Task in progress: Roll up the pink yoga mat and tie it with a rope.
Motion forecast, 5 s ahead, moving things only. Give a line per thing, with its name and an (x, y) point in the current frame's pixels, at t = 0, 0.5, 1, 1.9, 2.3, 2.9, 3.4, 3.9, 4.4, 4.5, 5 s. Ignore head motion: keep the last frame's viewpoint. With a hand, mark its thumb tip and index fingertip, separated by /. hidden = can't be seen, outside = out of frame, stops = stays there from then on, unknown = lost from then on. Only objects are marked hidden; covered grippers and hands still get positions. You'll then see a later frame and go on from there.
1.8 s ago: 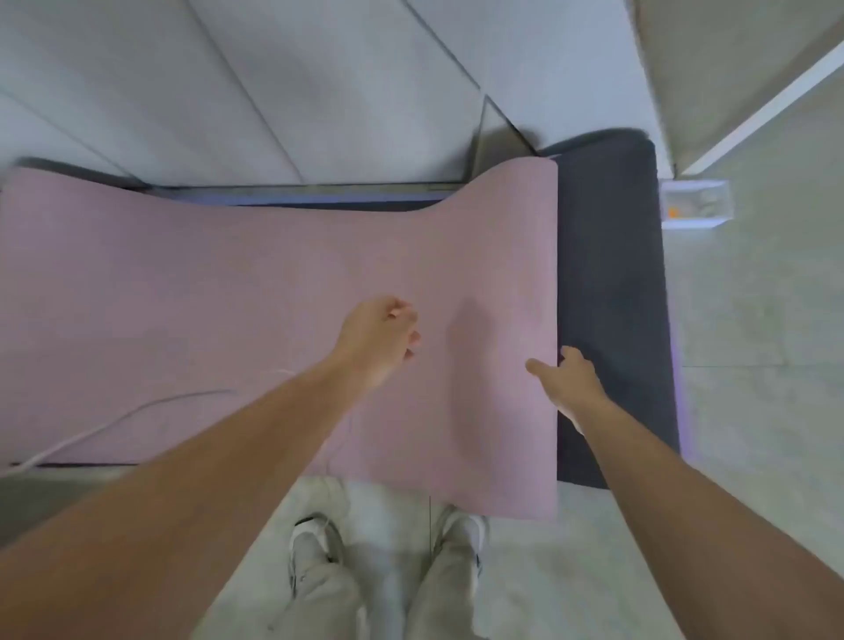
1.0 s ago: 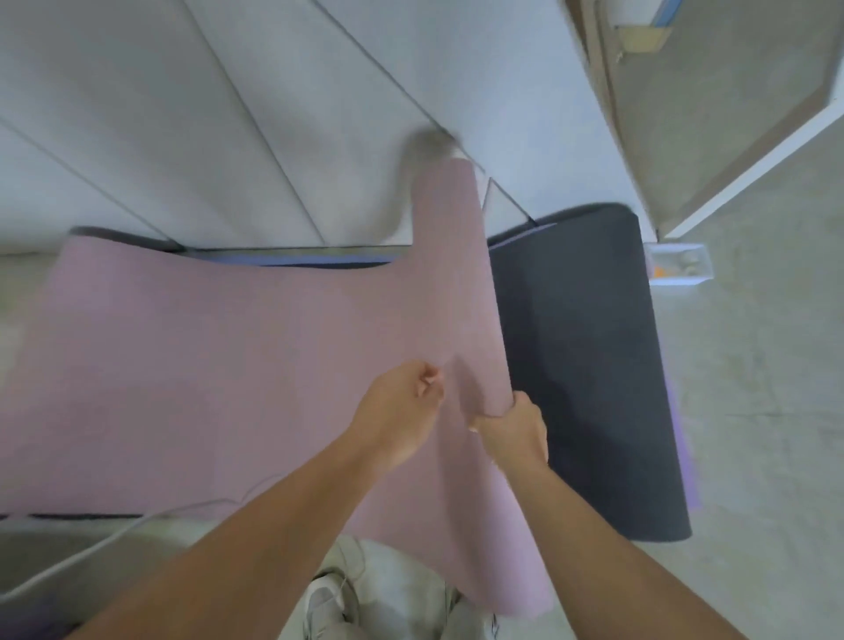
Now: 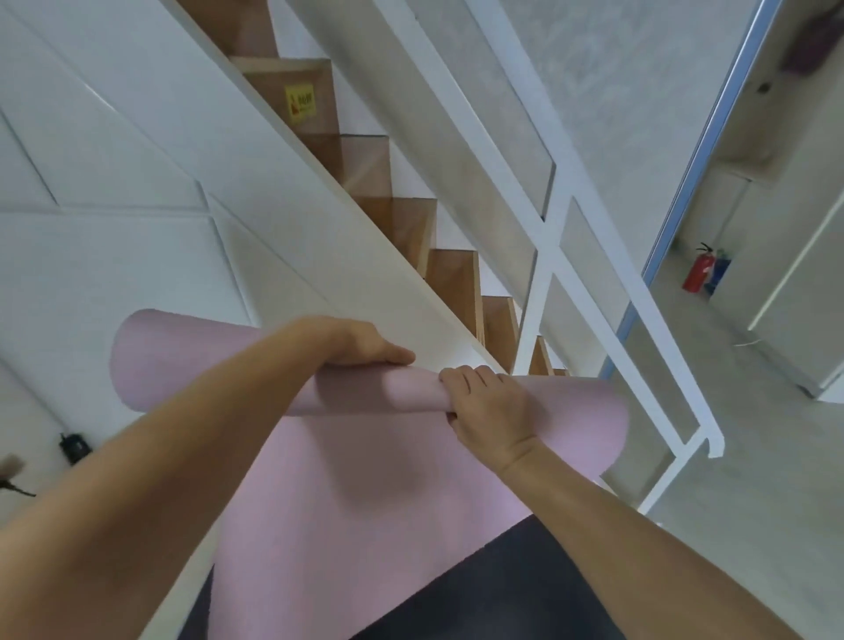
pink yoga mat: (369, 462) (272, 427) (276, 373) (309, 272) (285, 469) (325, 425) (310, 270) (307, 429) (299, 524) (295, 525) (293, 556)
left hand: (419, 356)/(379, 361) (258, 352)/(269, 332) (232, 264)/(209, 213) (156, 107)/(143, 48) (272, 401)/(279, 348) (265, 287)/(255, 242) (203, 92)/(179, 22) (252, 329)/(246, 291) (259, 458)/(277, 442) (249, 463)/(272, 448) (262, 486)/(283, 464)
right hand: (464, 402)/(454, 382) (334, 417)/(341, 346) (338, 271)/(337, 226) (342, 81)/(338, 29) (382, 410)/(387, 377) (383, 276)/(395, 238) (355, 80)/(370, 30) (365, 311)/(371, 273) (363, 453)/(361, 397) (360, 446)/(361, 404) (366, 477)/(364, 436)

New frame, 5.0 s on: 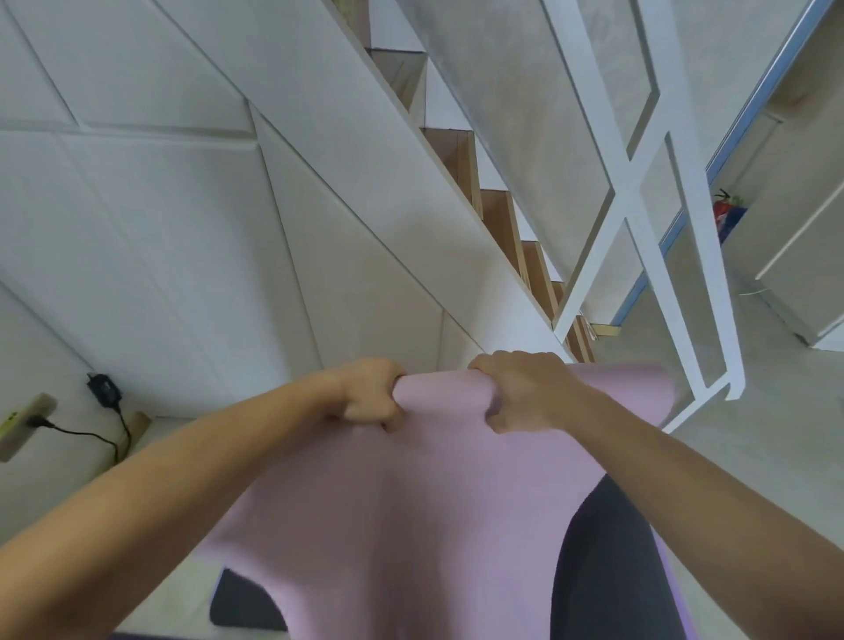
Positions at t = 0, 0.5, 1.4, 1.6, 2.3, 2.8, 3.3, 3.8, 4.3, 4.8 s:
pink yoga mat: (429, 495) (425, 490) (426, 470) (429, 470) (443, 456) (444, 460) (455, 468) (446, 454) (443, 431) (435, 438)
left hand: (392, 431)/(402, 410) (382, 451)/(400, 424) (423, 415)/(429, 399) (417, 429)/(425, 395) (419, 400)/(433, 355) (427, 411)/(441, 360) (428, 416)/(448, 356) (424, 401)/(439, 340) (416, 378)/(445, 304) (411, 384)/(439, 353)
right hand: (488, 422)/(476, 384) (477, 432)/(468, 387) (483, 414)/(477, 372) (488, 418)/(486, 392) (498, 399)/(495, 371) (499, 405)/(506, 376) (502, 412)/(502, 375) (493, 392)/(484, 347) (480, 358)/(470, 306) (491, 384)/(470, 299)

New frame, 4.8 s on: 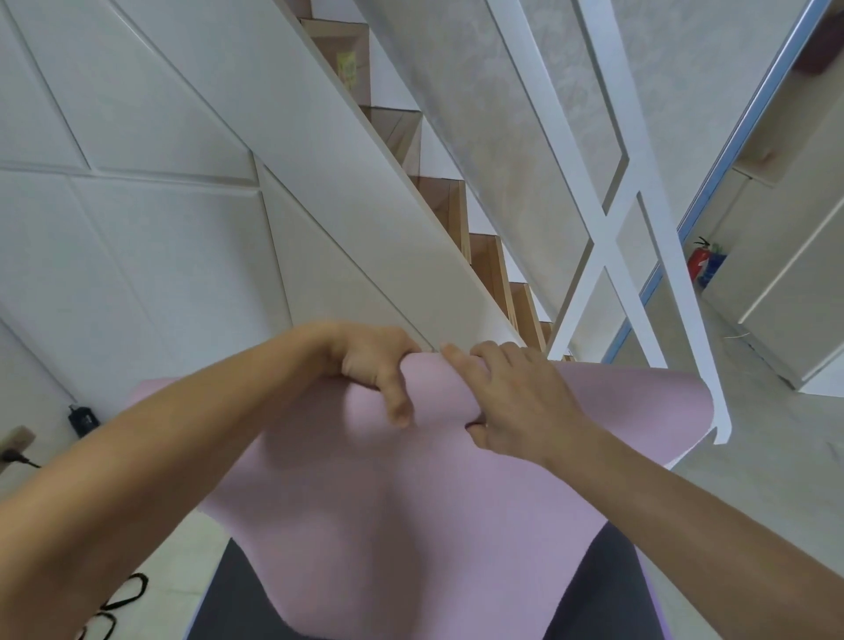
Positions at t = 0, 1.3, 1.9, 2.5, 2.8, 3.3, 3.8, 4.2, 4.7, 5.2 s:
pink yoga mat: (415, 482) (419, 460) (431, 469) (432, 472) (424, 479) (422, 466) (421, 451) (417, 453) (432, 469) (427, 477)
left hand: (393, 427)/(421, 396) (389, 397)/(408, 347) (400, 405)/(417, 347) (399, 396)/(416, 340) (398, 428)/(429, 349) (414, 432)/(431, 376) (412, 417)/(420, 365) (411, 430)/(436, 328) (418, 426)/(433, 379) (403, 421)/(421, 357)
right hand: (472, 427)/(452, 345) (456, 413)/(440, 320) (460, 421)/(439, 324) (468, 419)/(443, 325) (470, 414)/(444, 349) (473, 425)/(447, 337) (483, 439)/(459, 336) (480, 403)/(459, 346) (487, 424)/(455, 345) (477, 461)/(467, 347)

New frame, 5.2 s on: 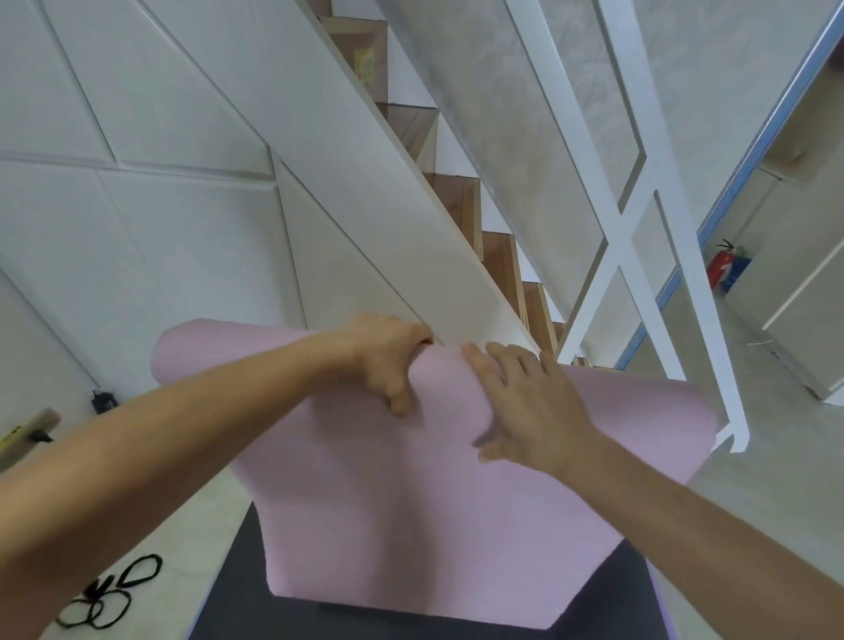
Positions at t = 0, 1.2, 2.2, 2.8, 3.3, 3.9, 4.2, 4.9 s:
pink yoga mat: (429, 468) (457, 440) (433, 408) (441, 389) (438, 399) (429, 394) (427, 386) (427, 416)
left hand: (406, 411)/(427, 350) (310, 237)/(314, 253) (254, 264)/(225, 235) (253, 266)/(228, 239) (253, 264)/(270, 293) (228, 265)/(254, 291) (230, 277)/(238, 287) (254, 277)/(265, 292)
right hand: (480, 455)/(473, 341) (518, 420)/(522, 361) (616, 324)/(639, 309) (672, 327)/(620, 333) (665, 310)/(640, 322) (662, 304)/(623, 329) (655, 294)/(627, 330) (469, 372)/(459, 306)

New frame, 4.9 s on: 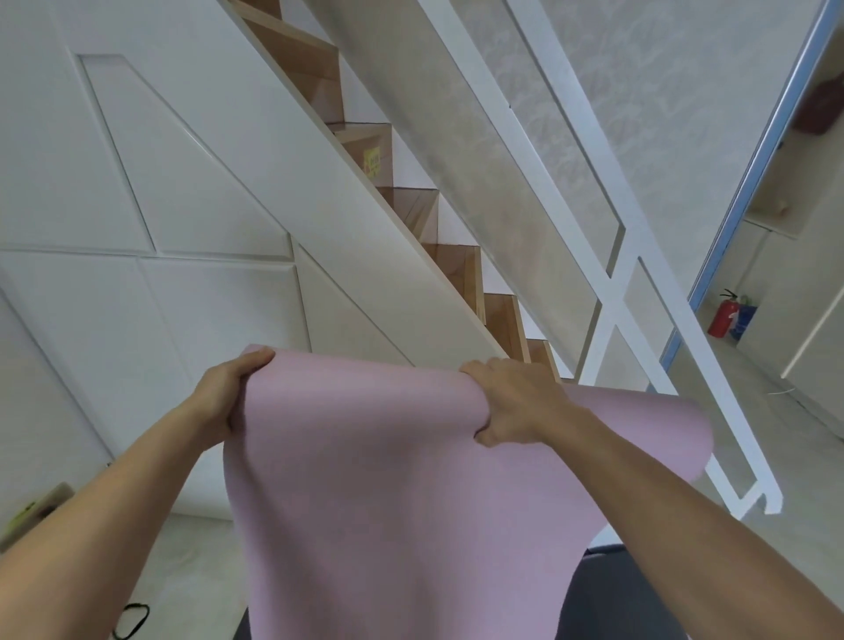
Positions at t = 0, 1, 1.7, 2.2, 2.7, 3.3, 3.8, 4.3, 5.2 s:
pink yoga mat: (435, 482) (432, 513) (447, 525) (441, 520) (439, 512) (440, 524) (437, 514) (428, 480) (417, 422)
left hand: (275, 354)/(284, 366) (403, 480)/(436, 372) (407, 482)/(421, 414) (404, 493)/(435, 398) (396, 494)/(446, 391) (394, 508)/(453, 396) (409, 489)/(435, 400) (389, 427)/(364, 405) (388, 447)/(384, 424)
right hand: (474, 436)/(461, 372) (461, 461)/(442, 388) (471, 486)/(445, 411) (468, 488)/(450, 413) (463, 489)/(453, 405) (455, 495)/(453, 421) (454, 501)/(451, 413) (430, 466)/(460, 411) (367, 498)/(414, 428)

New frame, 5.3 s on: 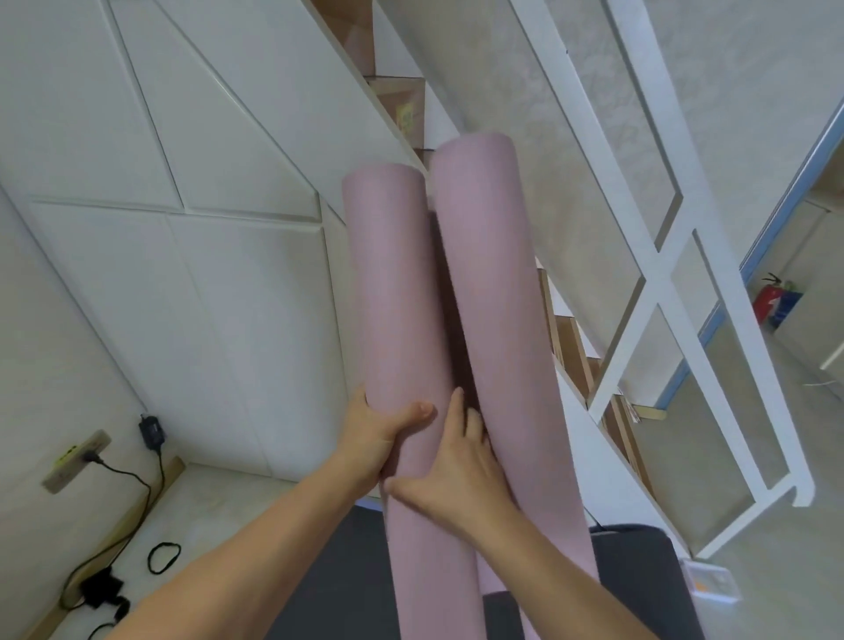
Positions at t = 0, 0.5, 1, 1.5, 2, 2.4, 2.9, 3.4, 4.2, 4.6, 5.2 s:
pink yoga mat: (455, 383) (439, 379) (429, 365) (430, 365) (430, 374) (455, 381) (466, 375) (442, 368) (426, 535) (432, 562) (423, 563)
left hand: (434, 414)/(416, 384) (410, 380)/(418, 369) (435, 370)/(391, 350) (432, 366)/(384, 333) (417, 355)/(402, 353) (435, 377)/(438, 408) (472, 389)/(440, 339) (461, 405)/(415, 342) (408, 515)/(424, 524) (414, 541)/(426, 548) (418, 507)/(421, 500)
right hand: (384, 478)/(461, 382) (410, 473)/(429, 402) (445, 424)/(458, 366) (484, 373)/(489, 341) (455, 378)/(462, 357) (469, 403)/(457, 384) (451, 396)/(487, 376) (452, 397)/(477, 342) (427, 591)/(442, 530) (425, 606)/(438, 560) (424, 579)/(431, 530)

